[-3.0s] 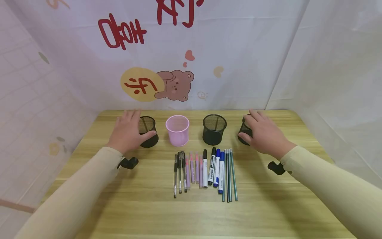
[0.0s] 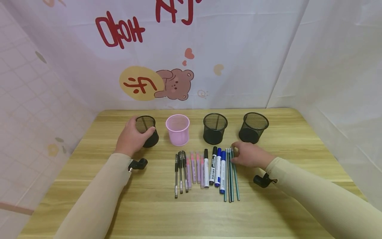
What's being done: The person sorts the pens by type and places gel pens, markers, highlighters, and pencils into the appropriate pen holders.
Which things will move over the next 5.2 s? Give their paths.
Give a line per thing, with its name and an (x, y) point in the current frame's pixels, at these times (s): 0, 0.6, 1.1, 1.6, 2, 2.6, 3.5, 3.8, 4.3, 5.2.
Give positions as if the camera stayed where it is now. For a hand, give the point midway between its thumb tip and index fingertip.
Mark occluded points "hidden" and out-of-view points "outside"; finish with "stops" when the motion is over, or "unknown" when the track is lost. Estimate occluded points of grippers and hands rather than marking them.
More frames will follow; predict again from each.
teal pencil with white eraser: (236, 174) (239, 174) (241, 174) (244, 174) (244, 165) (227, 139) (204, 115) (194, 113) (180, 111) (168, 115)
right hand: (233, 155) (236, 156) (237, 156) (236, 154) (235, 143) (232, 119) (221, 101) (211, 101) (198, 99) (182, 103)

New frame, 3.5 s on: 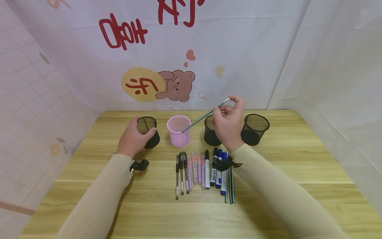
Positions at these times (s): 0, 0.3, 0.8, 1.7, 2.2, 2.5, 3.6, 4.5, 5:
teal pencil with white eraser: (205, 116) (195, 113) (182, 111) (170, 116) (164, 119) (162, 121) (153, 126) stops
right hand: (222, 102) (212, 102) (199, 100) (184, 104) (179, 108) (175, 111) (169, 116) (199, 121) (226, 140)

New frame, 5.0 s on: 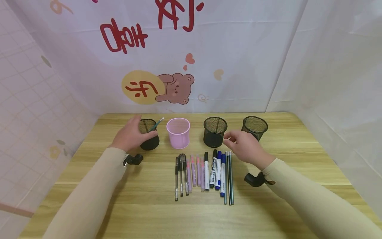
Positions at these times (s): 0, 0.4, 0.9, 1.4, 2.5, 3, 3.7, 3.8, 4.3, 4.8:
teal pencil with white eraser: (232, 178) (232, 178) (232, 178) (231, 177) (233, 178) (237, 178) (241, 177) (242, 177) (243, 175) (245, 172)
right hand: (225, 142) (231, 148) (232, 156) (231, 158) (231, 158) (233, 157) (233, 156) (233, 156) (234, 155) (232, 152)

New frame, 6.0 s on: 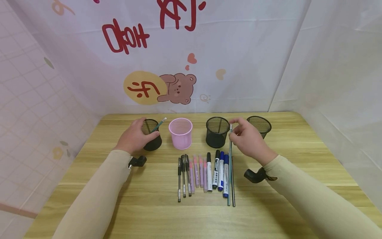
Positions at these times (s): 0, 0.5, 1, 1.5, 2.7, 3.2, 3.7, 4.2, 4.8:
teal pencil with white eraser: (230, 155) (220, 139) (209, 129) (202, 123) (179, 115) (173, 118) (167, 121) (162, 123) (159, 127)
right hand: (231, 129) (229, 118) (224, 111) (221, 109) (195, 105) (188, 107) (183, 109) (177, 112) (173, 115)

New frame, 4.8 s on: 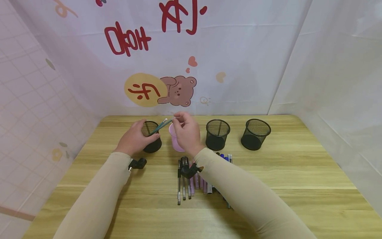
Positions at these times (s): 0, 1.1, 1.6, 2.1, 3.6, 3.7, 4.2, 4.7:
black striped pencil: (231, 159) (231, 159) (231, 159) (231, 159) (231, 159) (232, 182) (238, 182) (239, 183)
right hand: (173, 117) (172, 120) (176, 122) (194, 130) (231, 161) stops

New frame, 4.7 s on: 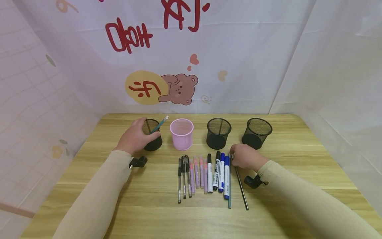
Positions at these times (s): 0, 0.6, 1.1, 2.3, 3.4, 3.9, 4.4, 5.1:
black striped pencil: (240, 182) (247, 181) (250, 177) (240, 160) (216, 135) (212, 128) (203, 127) (189, 119)
right hand: (235, 160) (237, 160) (236, 154) (234, 137) (228, 119) (223, 115) (216, 117) (206, 111)

